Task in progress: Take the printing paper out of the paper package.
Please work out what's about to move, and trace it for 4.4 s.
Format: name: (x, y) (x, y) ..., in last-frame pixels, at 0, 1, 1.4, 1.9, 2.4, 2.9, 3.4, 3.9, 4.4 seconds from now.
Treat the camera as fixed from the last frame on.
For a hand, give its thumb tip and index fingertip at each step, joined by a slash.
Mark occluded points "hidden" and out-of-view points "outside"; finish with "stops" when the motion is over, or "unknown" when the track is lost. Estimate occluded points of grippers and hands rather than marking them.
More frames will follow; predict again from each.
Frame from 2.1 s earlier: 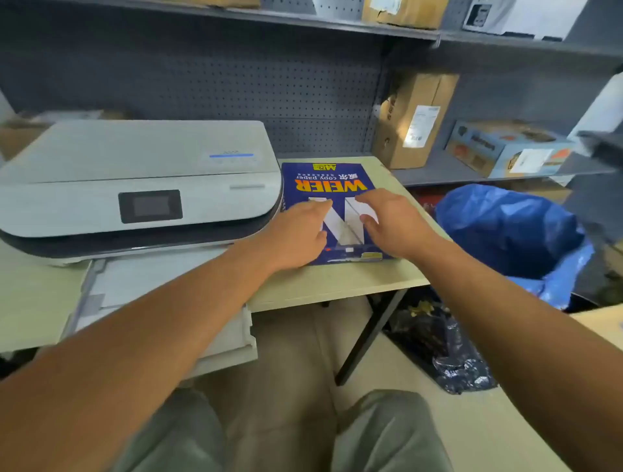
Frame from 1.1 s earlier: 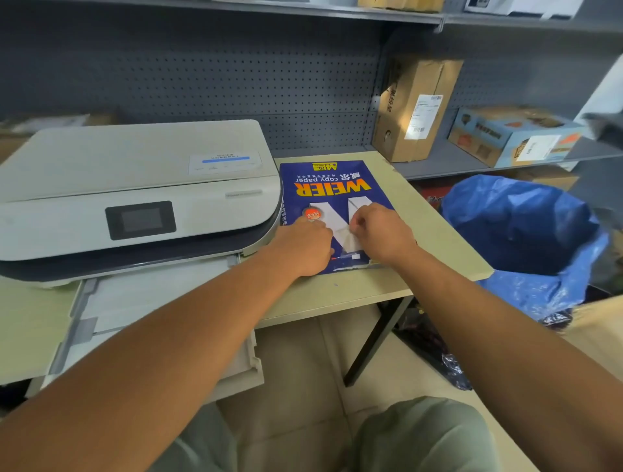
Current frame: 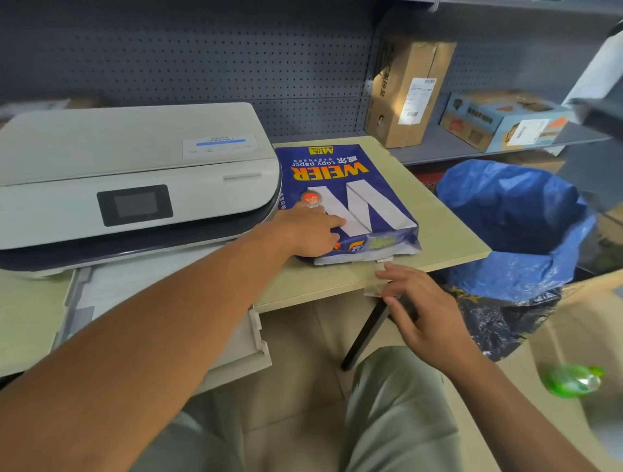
left hand: (339, 234)/(343, 217) (347, 261)/(350, 225) (347, 254)/(351, 215) (349, 226)/(351, 209) (333, 224)/(345, 219) (343, 236)/(348, 221) stops
right hand: (388, 296)/(386, 297) (367, 264)/(363, 261) (367, 267)/(363, 244) (377, 261)/(375, 233) (363, 241)/(362, 243) (360, 226)/(354, 225) stops

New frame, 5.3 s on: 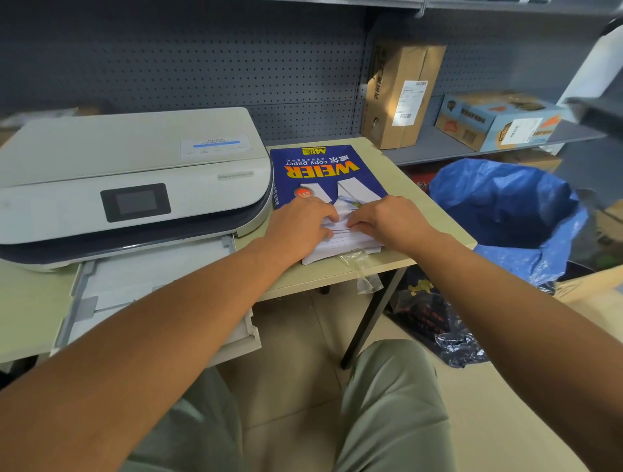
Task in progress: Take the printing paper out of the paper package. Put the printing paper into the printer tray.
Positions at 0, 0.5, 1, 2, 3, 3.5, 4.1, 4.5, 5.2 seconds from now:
white printing paper sheets: (344, 233) (344, 232) (341, 232) (349, 240) (401, 323) (388, 373) (199, 323) (158, 338) (123, 364)
left hand: (334, 227)/(336, 213) (334, 229)/(337, 216) (336, 228)/(336, 214) (342, 248)/(338, 230) (341, 342)/(352, 308) (307, 400)/(341, 366) (117, 360)/(126, 319) (95, 380)/(92, 336) (39, 452)/(44, 419)
right hand: (350, 221)/(345, 220) (350, 220)/(345, 219) (351, 221)/(348, 218) (364, 246)/(356, 238) (471, 401)/(448, 376) (543, 363)/(507, 340) (301, 321)/(293, 270) (249, 355)/(250, 299) (210, 449)/(195, 417)

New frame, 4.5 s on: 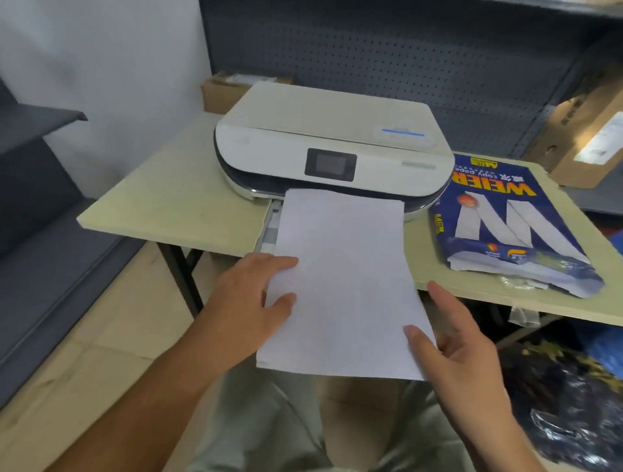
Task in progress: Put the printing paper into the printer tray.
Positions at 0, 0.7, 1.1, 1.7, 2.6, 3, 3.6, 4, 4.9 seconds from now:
white printing paper sheets: (343, 280) (327, 288) (316, 306) (321, 278) (324, 258) (325, 254) stops
left hand: (294, 291)/(297, 258) (255, 323)/(269, 302) (244, 338)/(256, 322) (263, 316)/(271, 297) (284, 312)/(280, 282) (289, 305)/(283, 275) (283, 295)/(284, 264) (283, 288)/(286, 258) (276, 257)/(268, 227)
right hand: (409, 329)/(430, 281) (385, 387)/(373, 356) (372, 405)/(363, 368) (362, 365)/(361, 331) (371, 320)/(372, 304) (368, 312)/(370, 302) (367, 308)/(370, 292) (367, 301)/(380, 266) (379, 259)/(400, 236)

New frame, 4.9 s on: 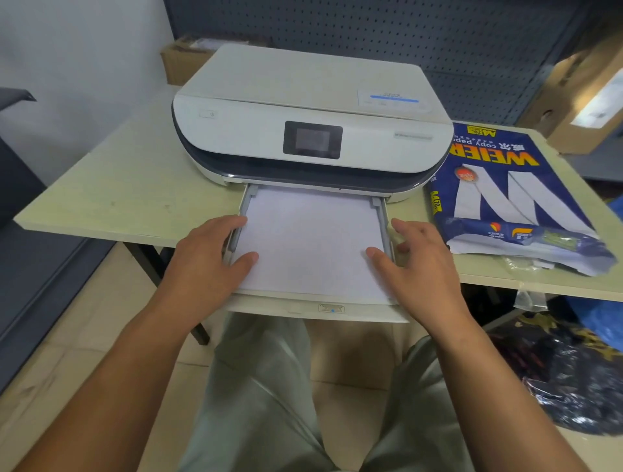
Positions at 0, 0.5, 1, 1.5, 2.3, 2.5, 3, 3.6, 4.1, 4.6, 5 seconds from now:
left hand: (254, 252)/(243, 216) (243, 248)/(240, 215) (234, 248)/(243, 217) (235, 248)/(240, 212) (235, 250)/(245, 225) (237, 254)/(248, 223) (245, 252)/(247, 226) (268, 292)/(260, 234) (255, 326)/(260, 241) (243, 318)/(228, 229) (253, 289)/(241, 216)
right hand: (372, 246)/(394, 218) (372, 247)/(386, 228) (376, 247)/(385, 226) (379, 247)/(385, 226) (382, 251)/(386, 226) (382, 251)/(387, 227) (382, 252)/(385, 226) (360, 293)/(384, 232) (359, 341)/(373, 254) (364, 325)/(382, 253) (364, 297)/(388, 240)

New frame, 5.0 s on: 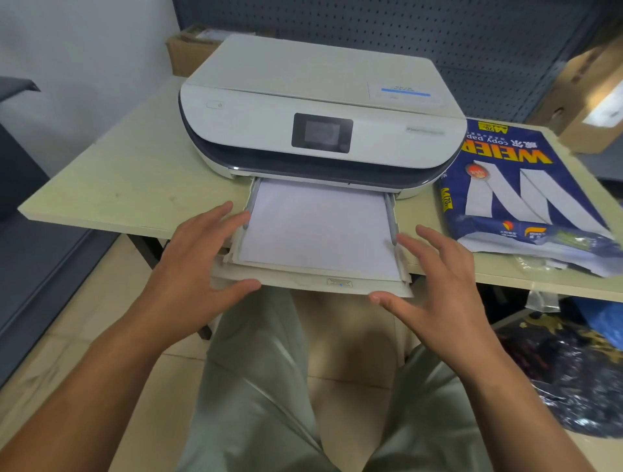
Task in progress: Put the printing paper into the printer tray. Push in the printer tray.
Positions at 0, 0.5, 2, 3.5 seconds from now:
white printing paper sheets: (321, 222) (322, 203) hidden hidden
printer paper tray: (320, 236) (321, 222) (322, 192) (327, 184)
left hand: (261, 284)/(249, 210) (272, 247)/(265, 191) (284, 190)/(279, 140) (285, 175)/(276, 143)
right hand: (374, 295)/(398, 237) (368, 256)/(402, 200) (363, 201)/(388, 147) (375, 187)/(390, 151)

